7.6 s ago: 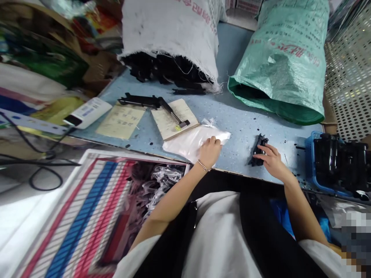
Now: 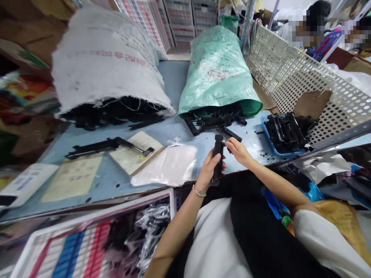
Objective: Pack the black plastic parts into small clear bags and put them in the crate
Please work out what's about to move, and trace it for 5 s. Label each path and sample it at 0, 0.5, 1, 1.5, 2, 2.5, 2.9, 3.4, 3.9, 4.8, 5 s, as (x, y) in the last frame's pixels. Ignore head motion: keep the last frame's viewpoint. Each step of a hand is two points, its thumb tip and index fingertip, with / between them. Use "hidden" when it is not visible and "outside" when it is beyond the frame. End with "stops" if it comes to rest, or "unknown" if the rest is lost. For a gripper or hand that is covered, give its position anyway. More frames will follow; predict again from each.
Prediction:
black plastic part: (217, 160) (217, 158) (221, 158) (217, 152) (229, 152) (229, 152) (223, 144) (233, 136) stops
black plastic part: (231, 135) (226, 133) (219, 129) (215, 134) (211, 140) (211, 140) (210, 144) (224, 138) stops
black plastic part: hidden hidden hidden (212, 125) (211, 125) (212, 135) (198, 136) (209, 153) (215, 135) stops
black plastic part: hidden hidden hidden hidden hidden hidden (210, 118) (209, 122) (208, 131) (210, 155) (206, 147)
black plastic part: hidden hidden hidden hidden hidden hidden hidden hidden (231, 112) (236, 117) (230, 125)
left hand: (219, 153)/(221, 151) (214, 152)/(214, 147) (222, 139)/(216, 132) unknown
right hand: (225, 145)/(226, 151) (228, 143)/(230, 137) (225, 138)/(225, 135) (210, 157)/(213, 159) (215, 130)/(213, 127) (216, 128)/(218, 132) (206, 159)/(212, 157) (215, 124)/(215, 123) (212, 127)/(215, 134) (235, 119)/(239, 118) (235, 128)/(234, 130)

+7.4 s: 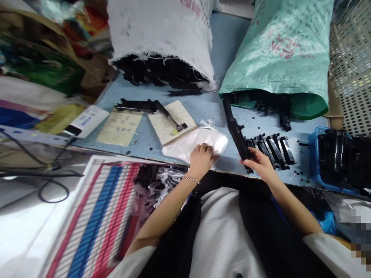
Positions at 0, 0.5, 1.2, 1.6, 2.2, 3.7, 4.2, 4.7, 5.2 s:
black plastic part: (264, 151) (264, 151) (264, 151) (264, 151) (264, 151) (264, 151) (260, 152) (260, 153) (237, 147)
black plastic part: (253, 150) (253, 150) (253, 150) (253, 150) (248, 154) (223, 158) (148, 176) hidden hidden
black plastic part: (239, 143) (215, 138) (214, 156) (215, 152) hidden hidden hidden hidden hidden
small clear bag: (211, 147) (206, 154) (207, 147) (213, 146) hidden hidden hidden hidden hidden
small clear bag: hidden hidden hidden hidden hidden (220, 149) (144, 168) hidden hidden
left hand: (215, 152)/(213, 152) (204, 148)/(205, 149) (205, 166)/(215, 148) (204, 175)/(216, 158) (164, 182)/(166, 182) (217, 169)/(229, 152) (162, 185)/(163, 182) unknown
right hand: (243, 162)/(243, 151) (222, 150)/(222, 149) (225, 159)/(220, 166) (221, 159)/(215, 165) (244, 165)/(253, 149) (233, 158)/(227, 163) (256, 159)/(261, 150) (260, 166)/(267, 155) (240, 160)/(237, 154)

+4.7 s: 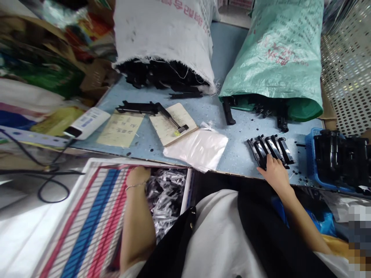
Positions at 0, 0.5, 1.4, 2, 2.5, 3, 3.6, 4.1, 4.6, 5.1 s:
black plastic part: (275, 151) (275, 151) (275, 151) (275, 151) (275, 151) (263, 150) (220, 143) (224, 147) (237, 152) (229, 157)
black plastic part: (259, 153) (238, 146) (226, 142) (230, 160) (184, 195) hidden hidden hidden hidden hidden
small clear bag: hidden (212, 149) (210, 153) (218, 153) (187, 189) hidden hidden hidden hidden hidden
small clear bag: hidden hidden hidden hidden hidden hidden (206, 144) (213, 151) (216, 151) (223, 149)
right hand: (259, 166)/(266, 155) (240, 159)/(237, 154) (232, 152)/(229, 152) (238, 162)/(227, 168) (247, 162)/(246, 152) (264, 160)/(271, 152) (228, 157)/(223, 156) (233, 160)/(230, 160) (242, 163)/(240, 163) (236, 160)/(229, 167)

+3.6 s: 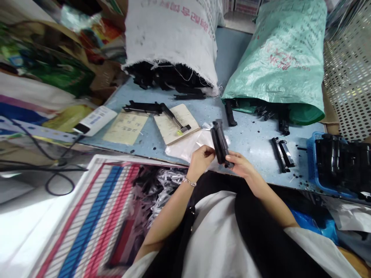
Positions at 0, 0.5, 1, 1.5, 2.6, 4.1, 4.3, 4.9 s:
black plastic part: (285, 154) (285, 154) (285, 154) (285, 154) (250, 147) (205, 173) (157, 194) hidden
black plastic part: (220, 144) (225, 148) (237, 153) (229, 158) hidden hidden hidden hidden
black plastic part: (230, 114) (230, 114) (230, 114) (230, 114) (230, 114) (230, 114) (230, 114) (216, 144)
small clear bag: (208, 144) (214, 152) (217, 152) (224, 150) hidden hidden hidden hidden
small clear bag: hidden hidden hidden hidden (214, 147) (201, 163) (163, 195) hidden
left hand: (214, 152)/(211, 152) (217, 152)/(214, 152) (212, 153)/(217, 149) (218, 171)/(232, 156) (219, 156)/(217, 157) (201, 190)/(208, 179) (159, 188)/(161, 185) (218, 138)/(217, 131)
right hand: (228, 157)/(223, 156) (233, 161)/(230, 161) (242, 164)/(240, 164) (236, 161)/(229, 168) (253, 159)/(251, 157) (220, 183)/(212, 170) (226, 138)/(226, 131) (224, 165)/(222, 152)

